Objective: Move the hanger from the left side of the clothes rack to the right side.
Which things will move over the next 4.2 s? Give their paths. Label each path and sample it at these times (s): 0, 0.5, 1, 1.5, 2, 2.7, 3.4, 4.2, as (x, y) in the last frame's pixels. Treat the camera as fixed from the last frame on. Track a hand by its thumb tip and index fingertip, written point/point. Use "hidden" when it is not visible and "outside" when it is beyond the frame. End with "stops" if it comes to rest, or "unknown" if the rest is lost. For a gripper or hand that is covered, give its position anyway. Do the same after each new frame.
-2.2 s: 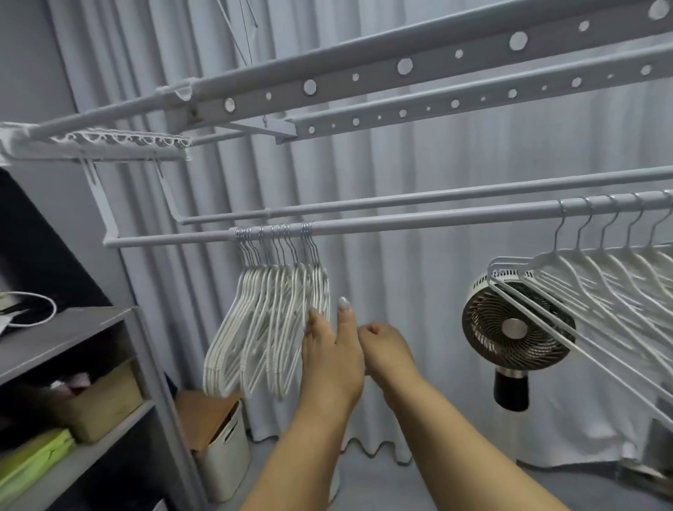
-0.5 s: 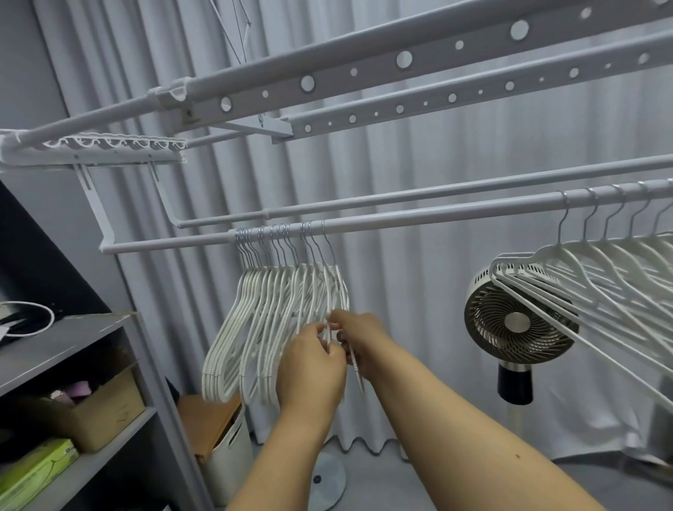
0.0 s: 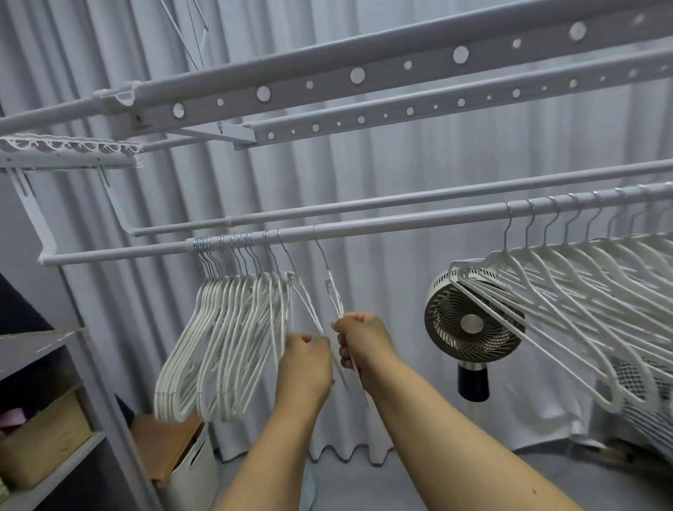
white hanger: (341, 316) (377, 320) (437, 315) (488, 318) (506, 313) (515, 312) (511, 314) (510, 316)
white hanger: (311, 321) (324, 321) (388, 314) (444, 311) (480, 313) (487, 314) (485, 316) (479, 318)
left hand: (321, 339)/(321, 341) (345, 331)/(335, 309) (402, 330)/(393, 308) (455, 326)/(451, 300) (483, 323)/(511, 302) (500, 317)/(495, 293) (493, 322)/(519, 337) (483, 316)/(505, 357)
right hand: (335, 329)/(340, 327) (378, 322)/(375, 305) (436, 318)/(432, 298) (489, 315)/(477, 296) (511, 314)/(500, 291) (522, 313)/(511, 291) (517, 312)/(508, 295) (511, 291)/(513, 284)

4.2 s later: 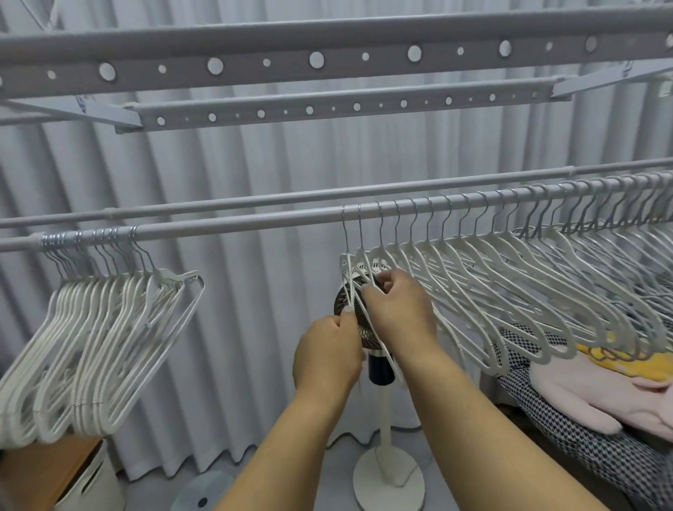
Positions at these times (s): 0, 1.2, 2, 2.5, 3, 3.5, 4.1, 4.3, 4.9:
white hanger: hidden (151, 328) (149, 322) (192, 319) (251, 316) (299, 310) (325, 307) (331, 308) (337, 305)
white hanger: hidden (104, 335) (113, 325) (142, 323) (207, 316) (262, 308) (288, 305) (293, 306) (303, 302)
left hand: (343, 307)/(359, 343) (97, 346)/(115, 352) (124, 354)/(140, 338) (142, 355)/(165, 334) (200, 337)/(221, 318) (255, 330)/(270, 310) (287, 324)/(300, 305) (290, 323)/(302, 306) (303, 324)/(312, 303)
right hand: (369, 283)/(375, 277) (129, 358)/(126, 367) (134, 352)/(128, 364) (190, 343)/(199, 313) (256, 333)/(254, 307) (300, 323)/(302, 299) (327, 318)/(323, 297) (332, 318)/(331, 294) (336, 315)/(337, 293)

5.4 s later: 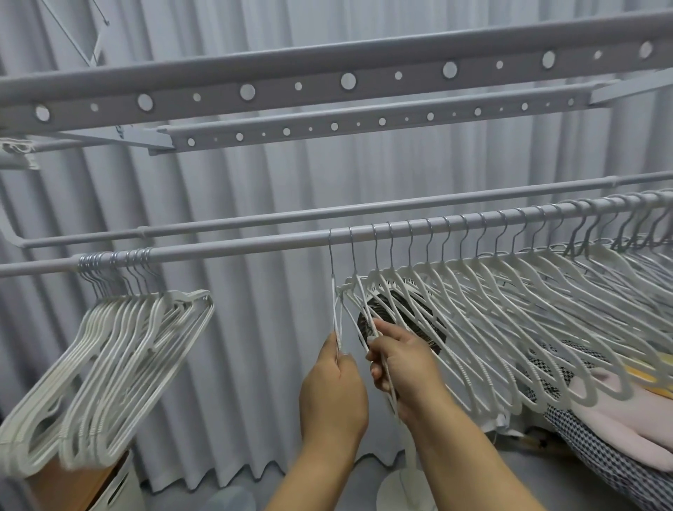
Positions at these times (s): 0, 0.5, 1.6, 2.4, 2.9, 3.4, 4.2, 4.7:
white hanger: (338, 327) (343, 333) (350, 344) (348, 334) (345, 328) (340, 327) (340, 328) (347, 335)
left hand: (339, 350)/(345, 326) (346, 347)/(353, 342) (331, 357)/(305, 344) (349, 352)/(325, 338) (343, 344)/(321, 325) (351, 348)/(332, 322) (349, 345)/(326, 329) (316, 341)/(273, 323)
right hand: (371, 344)/(370, 317) (373, 342)/(373, 325) (388, 332)/(388, 310) (429, 337)/(427, 307) (404, 332)/(398, 315) (409, 338)/(394, 329) (406, 332)/(395, 324) (343, 333)/(346, 302)

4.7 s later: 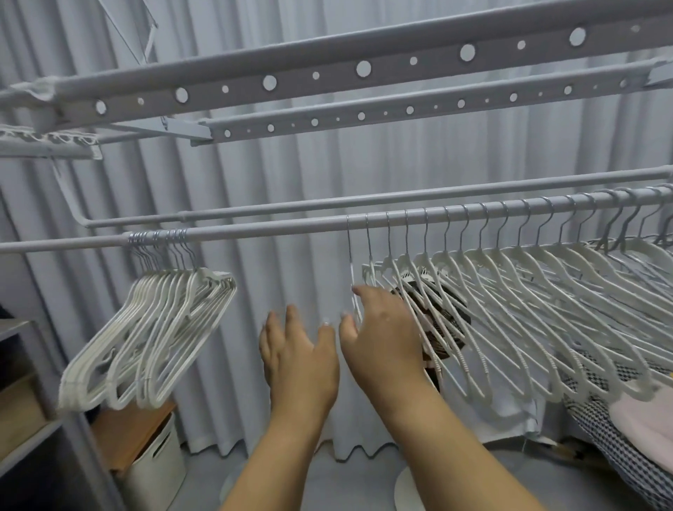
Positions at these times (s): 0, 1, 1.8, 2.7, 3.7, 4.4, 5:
white hanger: hidden (193, 324) (222, 319) (304, 315) (340, 316) stops
white hanger: hidden (158, 327) (195, 319) (270, 313) (308, 314) (305, 320) (305, 320)
left hand: (322, 315)/(286, 297) (138, 340)/(147, 325) (187, 336)/(188, 318) (255, 311)/(279, 308) (295, 316)/(314, 303) (186, 296)/(185, 328) (142, 332)/(146, 346)
right hand: (347, 309)/(353, 282) (159, 352)/(162, 365) (204, 340)/(197, 345) (295, 328)/(291, 313) (336, 330)/(334, 315) (211, 294)/(213, 302) (145, 343)/(144, 354)

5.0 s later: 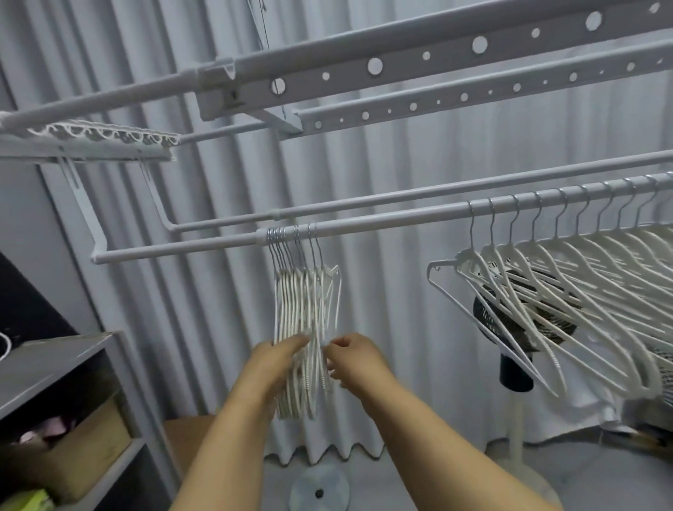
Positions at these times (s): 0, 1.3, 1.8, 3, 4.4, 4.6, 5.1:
white hanger: (329, 321) (430, 313) (459, 313) (451, 318) stops
white hanger: hidden hidden hidden (371, 316) (443, 315) (443, 313) (436, 316)
bunch of white hangers: (296, 337) (332, 331) (343, 330) (344, 333) (349, 332) (348, 331) (343, 333)
left hand: (317, 333)/(308, 349) (351, 328)/(353, 337) (364, 327)/(365, 335) (364, 329)/(372, 338) (368, 330)/(374, 338) (367, 328)/(372, 337) (360, 329)/(369, 337)
right hand: (322, 345)/(320, 357) (438, 318)/(436, 304) (468, 318)/(464, 303) (383, 328)/(379, 320) (454, 323)/(450, 304) (449, 320)/(458, 298) (359, 330)/(364, 327)

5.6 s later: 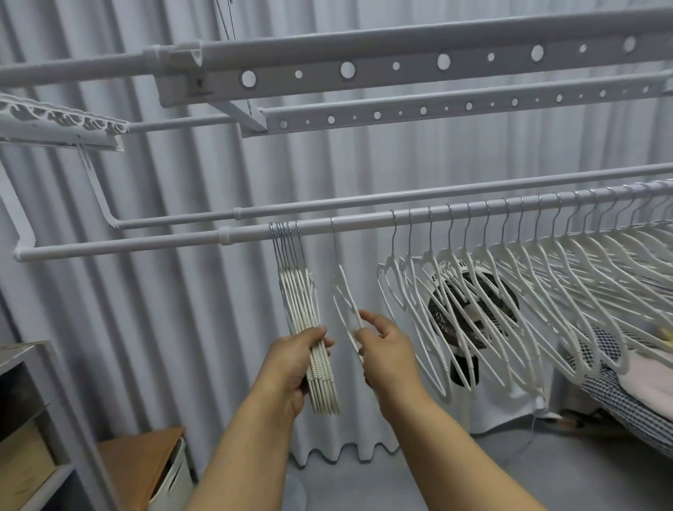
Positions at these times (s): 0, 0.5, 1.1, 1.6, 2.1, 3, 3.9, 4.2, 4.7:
white hanger: (350, 316) (377, 314) (379, 312) (379, 318) stops
white hanger: hidden hidden hidden (311, 323) (318, 319) (345, 319) (360, 318) (361, 319) (351, 316)
left hand: (326, 329)/(334, 344) (323, 330)/(330, 345) (324, 330)/(332, 344) (317, 327)/(330, 340) (310, 328)/(322, 349) (306, 328)/(316, 351) (310, 328)/(320, 350) (309, 329)/(320, 350) (305, 324)/(318, 348)
right hand: (356, 329)/(353, 307) (386, 324)/(383, 300) (387, 326)/(390, 301) (314, 328)/(323, 320) (331, 337)/(323, 331) (366, 332)/(361, 313) (381, 334)/(377, 313) (382, 333)/(379, 314) (345, 323)/(344, 307)

